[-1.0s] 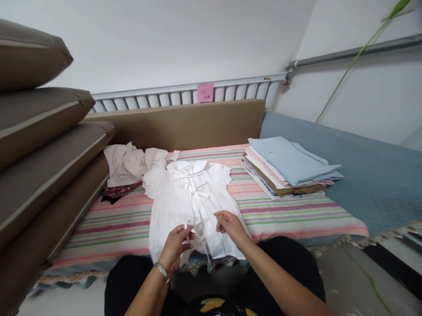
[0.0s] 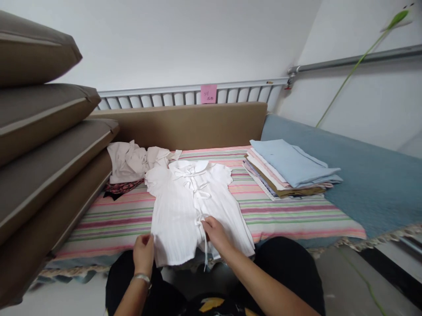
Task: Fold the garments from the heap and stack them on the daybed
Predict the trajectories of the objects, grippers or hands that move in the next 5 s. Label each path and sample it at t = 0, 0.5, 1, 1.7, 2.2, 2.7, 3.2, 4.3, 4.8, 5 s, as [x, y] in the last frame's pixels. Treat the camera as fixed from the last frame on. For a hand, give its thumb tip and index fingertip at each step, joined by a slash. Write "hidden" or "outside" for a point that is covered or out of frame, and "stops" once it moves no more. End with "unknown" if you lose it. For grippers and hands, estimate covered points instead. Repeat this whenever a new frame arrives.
left hand: [155, 234]/[151, 235] [162, 252]/[160, 259] [182, 243]/[181, 240] [209, 241]/[211, 249] [215, 277]/[215, 275] [190, 255]/[194, 264] [177, 243]/[181, 250] [213, 274]/[208, 287] [231, 251]/[234, 263] [197, 221]/[196, 219]
right hand: [203, 221]/[204, 226] [203, 249]/[206, 250] [211, 244]/[211, 248] [214, 251]/[208, 240] [208, 246]/[212, 253] [219, 236]/[218, 239] [220, 244]/[219, 246] [186, 199]/[177, 191] [213, 234]/[206, 231] [216, 223]/[207, 221]

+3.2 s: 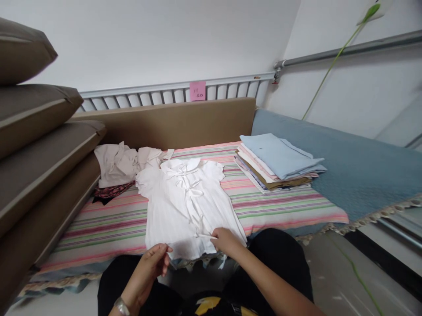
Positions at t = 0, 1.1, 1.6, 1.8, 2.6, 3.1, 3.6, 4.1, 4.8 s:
left hand: [168, 244]/[172, 251] [205, 271]/[200, 285] [221, 247]/[225, 258] [188, 220]/[188, 218] [158, 225]/[158, 229] [150, 224]/[150, 227] [153, 234]/[152, 239] [192, 247]/[190, 251] [179, 211]/[181, 210]
right hand: [213, 240]/[212, 242] [176, 198]/[166, 191] [205, 231]/[198, 229] [207, 220]/[199, 219] [219, 214]/[211, 213] [219, 213]/[213, 211] [218, 211]/[212, 210] [203, 209]/[200, 209] [217, 234]/[217, 237]

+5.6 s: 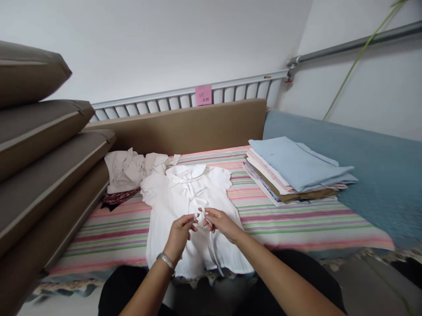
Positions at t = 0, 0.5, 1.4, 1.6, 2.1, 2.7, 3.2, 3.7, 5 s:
left hand: [195, 219]/[197, 217] [203, 215]/[203, 216] [208, 220]/[204, 223] [206, 218]/[200, 218] [204, 226]/[202, 227] [201, 223]/[197, 220] [199, 214]/[198, 227] [192, 209]/[190, 216] [193, 198]/[193, 204]
right hand: [205, 215]/[200, 213] [203, 213]/[203, 215] [204, 224]/[203, 224] [205, 221]/[203, 222] [206, 213]/[205, 218] [206, 227]/[202, 225] [206, 225]/[199, 227] [209, 239]/[208, 242] [212, 256]/[213, 256]

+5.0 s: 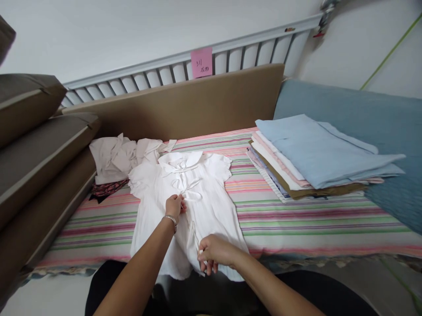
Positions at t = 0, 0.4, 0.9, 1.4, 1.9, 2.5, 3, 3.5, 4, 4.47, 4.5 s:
white short-sleeved blouse with ribbon ties: [187, 211] [187, 212] [187, 215] [186, 213] [185, 213] [186, 214] [187, 214] [186, 215] [185, 214] [179, 217] [178, 217]
left hand: [183, 192]/[183, 198] [186, 194]/[186, 199] [161, 223]/[162, 222] [190, 230]/[194, 223] [189, 227]/[193, 225] [178, 231]/[182, 223] [189, 227]/[194, 226] [188, 229]/[190, 223] [181, 240]/[184, 239] [179, 234]/[179, 240] [179, 234]/[179, 238]
right hand: [199, 260]/[201, 259] [195, 260]/[198, 260] [204, 211]/[196, 207] [198, 215]/[194, 215] [203, 206]/[201, 210] [193, 240]/[197, 239] [198, 238]/[196, 242] [216, 242]/[216, 247] [184, 216]/[188, 212] [191, 212]/[191, 212] [190, 212]/[190, 212]

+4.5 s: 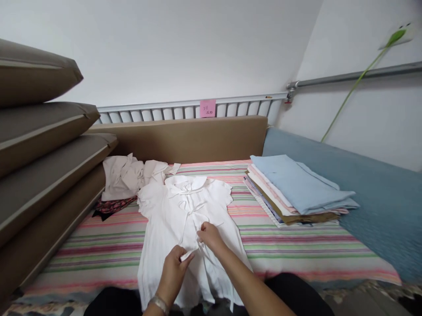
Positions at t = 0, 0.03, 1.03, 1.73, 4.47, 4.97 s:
white short-sleeved blouse with ribbon ties: [191, 236] [190, 236] [188, 236] [190, 236] [189, 254] [191, 245]
left hand: [193, 252]/[191, 259] [194, 251]/[192, 257] [199, 236]/[196, 253] [183, 247]/[184, 238] unknown
right hand: [200, 233]/[200, 232] [199, 233]/[200, 232] [194, 227]/[193, 232] [211, 235]/[205, 230] [276, 293]/[275, 291] [209, 294]/[212, 287]

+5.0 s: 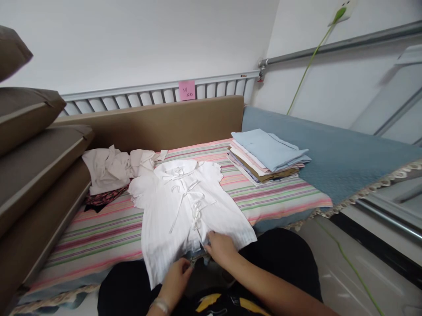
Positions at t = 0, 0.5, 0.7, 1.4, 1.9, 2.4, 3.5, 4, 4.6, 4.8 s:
left hand: [192, 265]/[192, 267] [196, 241]/[197, 247] [196, 241]/[198, 245] [190, 229]/[190, 234] [193, 239]/[192, 239] [198, 237]/[196, 245] [199, 242]/[202, 240] [200, 245]/[202, 246] [200, 252]/[207, 249] [200, 250]/[206, 248]
right hand: [208, 245]/[209, 240] [208, 241]/[206, 241] [204, 251]/[201, 247] [206, 243]/[206, 246] [209, 231]/[207, 232] [202, 234]/[202, 231] [198, 232]/[199, 240] [200, 234]/[199, 233] [201, 215]/[198, 212] [192, 211]/[192, 211]

